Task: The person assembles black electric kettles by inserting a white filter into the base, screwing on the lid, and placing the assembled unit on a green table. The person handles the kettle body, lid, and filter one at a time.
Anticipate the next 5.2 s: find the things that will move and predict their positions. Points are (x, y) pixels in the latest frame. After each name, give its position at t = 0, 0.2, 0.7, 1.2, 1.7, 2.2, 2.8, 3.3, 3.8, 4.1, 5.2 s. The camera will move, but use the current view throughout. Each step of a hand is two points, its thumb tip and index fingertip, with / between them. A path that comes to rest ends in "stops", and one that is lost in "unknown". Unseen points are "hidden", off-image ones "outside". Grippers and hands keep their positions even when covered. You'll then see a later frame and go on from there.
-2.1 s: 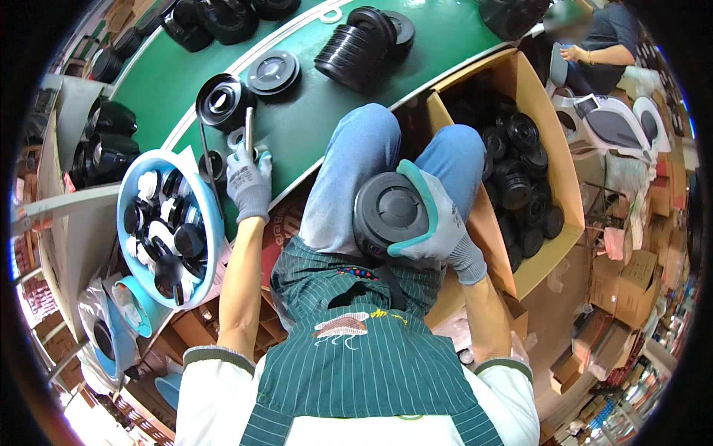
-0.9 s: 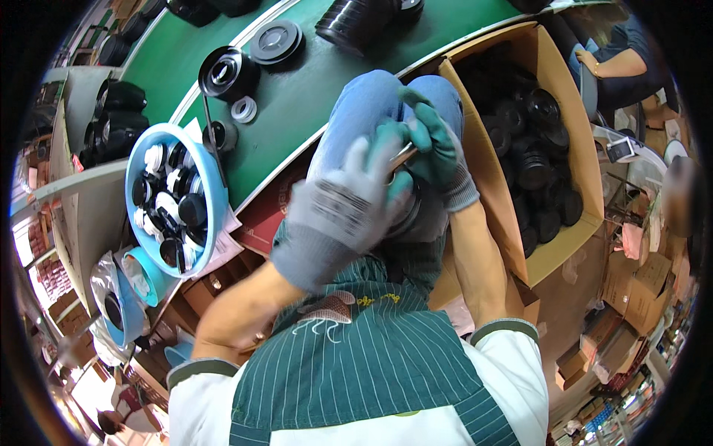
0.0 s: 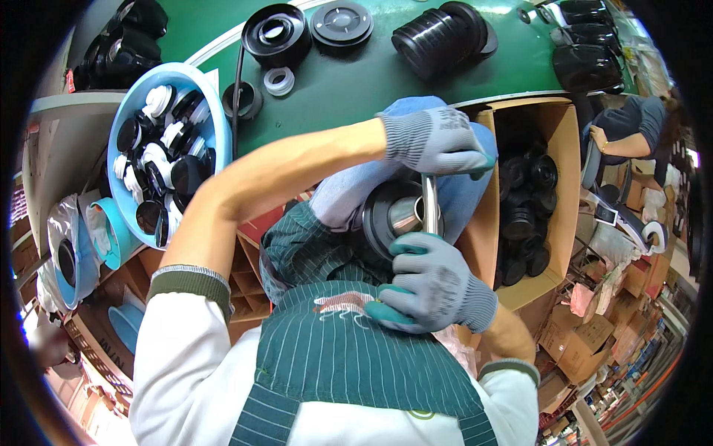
black kettle body: (390, 225) (390, 225) (494, 186) (305, 231) (284, 219) (301, 210) (291, 164) (309, 110) (255, 92) outside outside
metal T-handle socket wrench: (423, 210) (417, 144) (328, 72) stops
black lid with white threaded stopper: hidden hidden hidden (164, 129) (174, 147) (338, 235) (368, 181) (421, 143) (369, 96) outside outside
black kettle body: (125, 62) (125, 62) (125, 62) (125, 62) (125, 62) (125, 62) (125, 62) (125, 62) (125, 62) (125, 62) (129, 33)
left hand: (480, 157)/(468, 164) (386, 91)/(388, 98) (353, 132)/(320, 76) (271, 297)/(227, 243) (251, 275)/(212, 224) (316, 261)/(309, 196) (328, 233)/(338, 132) (356, 184)/(397, 77) (329, 137)/(384, 80) outside (129, 53)/(122, 37)
right hand: (382, 306)/(394, 289) (404, 281)/(446, 221) (538, 220)/(538, 186) (213, 164)/(205, 120) (194, 172)/(173, 124) (376, 254)/(331, 210) (402, 211)/(404, 136) (408, 181)/(430, 90) (371, 94)/(353, 101) (361, 72)/(335, 70) (362, 128)/(352, 113)

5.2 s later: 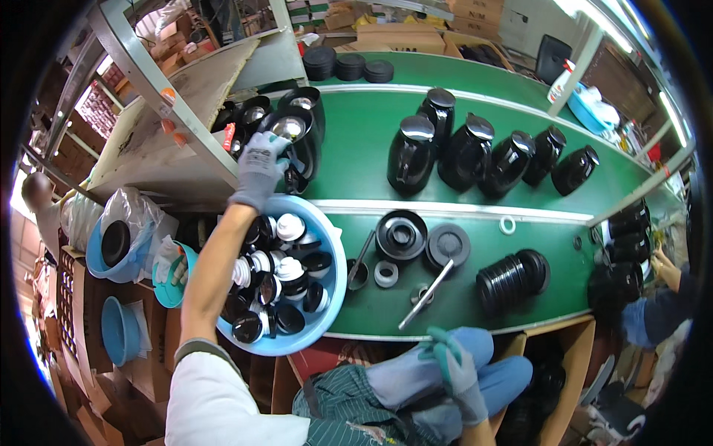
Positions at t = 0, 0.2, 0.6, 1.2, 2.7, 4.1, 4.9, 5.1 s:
black kettle body: (293, 145) (331, 169) (450, 383) (378, 360) (399, 380) (405, 417) (434, 385) (426, 390)
round black base cap: (448, 243) (448, 243) (448, 243) (448, 243) (463, 423) outside (500, 413) (497, 431)
left hand: (284, 163)/(286, 143) (286, 200)/(294, 178) (367, 397)/(401, 388) (363, 359)/(371, 333) (361, 341)/(376, 331) (407, 380)/(423, 375) (407, 350)/(420, 329) (403, 337)/(417, 328)
right hand: (439, 346)/(433, 331) (442, 315)/(460, 267) (466, 420)/(498, 382) (471, 326)/(470, 331) outside/(492, 404) outside (504, 419)/(520, 371) outside/(503, 417)

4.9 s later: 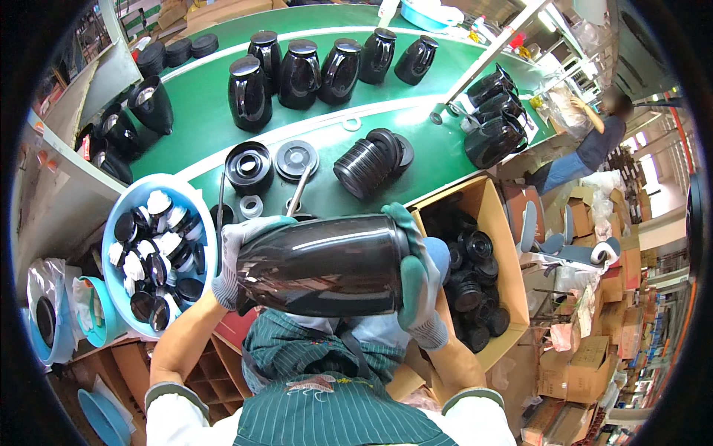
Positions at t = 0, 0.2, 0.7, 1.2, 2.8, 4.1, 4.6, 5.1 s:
black kettle body: (321, 266) (315, 276) (311, 290) (333, 266) (315, 276) (329, 275) (382, 269) (420, 306)
round black base cap: (403, 263) (406, 275) (398, 294) (424, 265) (401, 276) (428, 286) (450, 278) (471, 271)
left hand: (284, 249)/(286, 224) (282, 245)/(291, 232) (303, 273)/(316, 260) (285, 240)/(288, 218) (281, 253)/(293, 235) (303, 259)/(307, 228) (384, 285)/(426, 213) (331, 297)/(343, 251)
right hand: (408, 263)/(400, 215) (389, 324)/(395, 252) (398, 366)/(380, 293) (431, 246)/(420, 204) (416, 263)/(392, 218) (435, 320)/(412, 270) (439, 274)/(414, 250) (470, 283)/(455, 251)

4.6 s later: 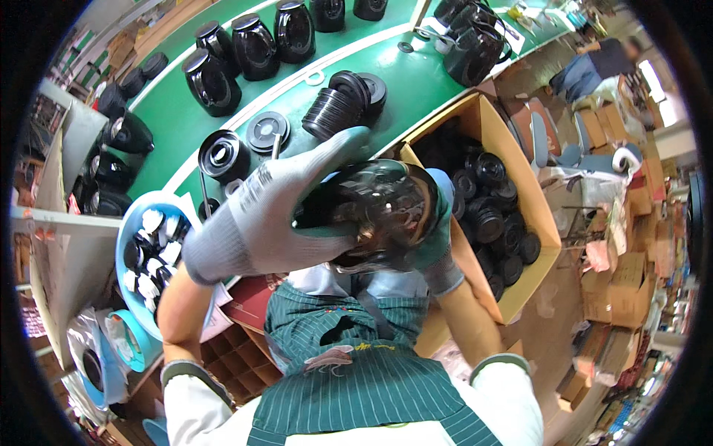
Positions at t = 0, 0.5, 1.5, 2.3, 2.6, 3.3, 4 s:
metal T-handle socket wrench: (275, 148) (275, 148) (384, 238) (360, 255) (361, 247) (363, 225) (266, 176)
black kettle body: (373, 215) (425, 247) (365, 280) (365, 280) (365, 280) (365, 280) (413, 208)
round black base cap: (439, 209) (463, 194) (380, 262) (356, 268) (353, 265) (348, 247) hidden
left hand: (341, 236)/(361, 138) (316, 260)/(318, 208) (358, 258)/(379, 216) (363, 208)/(362, 203) (385, 202)/(374, 203) (370, 170)/(376, 176) (304, 253)/(258, 199)
right hand: (440, 206)/(406, 186) (466, 210)/(443, 176) (441, 203)/(416, 184) (431, 273)/(423, 289) (394, 323)/(413, 306) (359, 317)/(366, 283) (461, 200)/(441, 179)

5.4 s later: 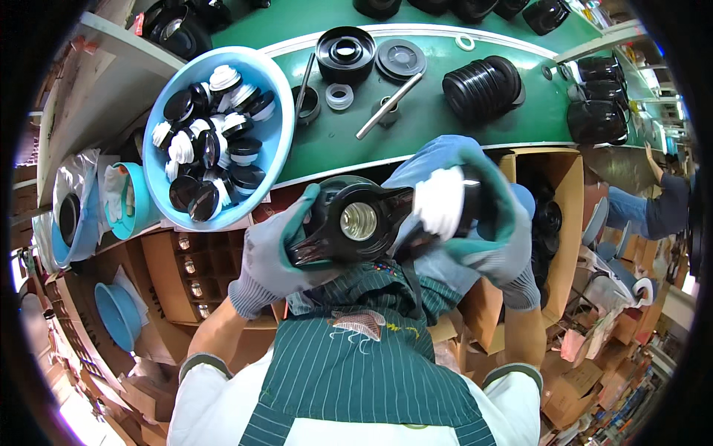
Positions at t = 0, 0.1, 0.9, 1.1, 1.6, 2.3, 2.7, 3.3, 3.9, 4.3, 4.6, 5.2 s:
black kettle body: (354, 220) (352, 220) (396, 253) (400, 255) (393, 259) (386, 271) (390, 258) (393, 254) (403, 273) (397, 224) (417, 175) (403, 127)
black lid with white threaded stopper: (449, 203) (467, 201) (447, 219) (454, 223) (455, 226) (451, 238) (461, 223) (462, 218) (475, 265) (469, 268) (500, 223) (489, 169)
left hand: (338, 270)/(316, 187) (341, 276)/(321, 190) (405, 294)/(400, 268) (406, 289)/(404, 265) (408, 302)/(415, 266) (393, 315)/(388, 281) (395, 306)/(397, 260) (395, 300)/(401, 261) (390, 318)/(411, 240) (420, 287)/(454, 229) (446, 248)/(477, 190) (448, 194)/(476, 138)
right hand: (437, 250)/(463, 157) (472, 242)/(489, 152) (455, 245)/(464, 208) (454, 252)/(478, 216) (471, 257)/(475, 215) (480, 258)/(460, 220) (448, 251)/(483, 228) (474, 246)/(472, 211) (482, 311)/(504, 229) (470, 291)/(486, 250) (530, 231)/(500, 255) (491, 210)/(517, 144)

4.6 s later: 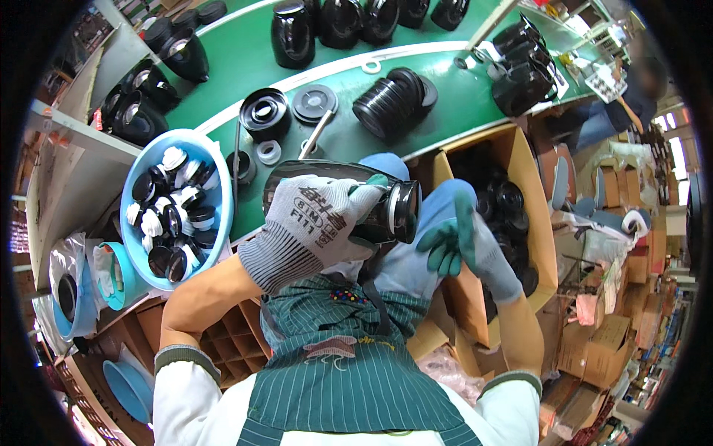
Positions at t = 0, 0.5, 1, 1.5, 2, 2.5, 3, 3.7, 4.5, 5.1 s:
black kettle body: (332, 198) (300, 159) (251, 73) (235, 10) (264, 19) stops
black lid with white threaded stopper: (404, 212) (379, 171) (340, 104) outside outside stops
black kettle body: (185, 56) (185, 56) (185, 56) (185, 56) (182, 58) (227, 72) (344, 191) (289, 204) (305, 216) (344, 240)
round black base cap: (315, 104) (315, 104) (315, 104) (315, 104) (315, 104) (315, 104) (315, 104) (309, 104) (365, 190) (424, 248)
left hand: (363, 251)/(372, 192) (345, 203)/(350, 148) (296, 115)/(307, 99) (245, 1)/outside (193, 59)/(182, 45) (188, 107)/(200, 73) (270, 236)/(265, 193) (315, 221)/(314, 190) (288, 219)/(292, 199) (289, 209)/(296, 192)
right hand: (446, 209)/(431, 243) (397, 205)/(388, 137) (344, 100)/(334, 106) (374, 154)/(356, 161) (374, 165)/(358, 172) (289, 127)/(272, 62) (380, 238)/(402, 199) (310, 122)/(313, 83) (372, 251)/(358, 146) (428, 233)/(414, 209)

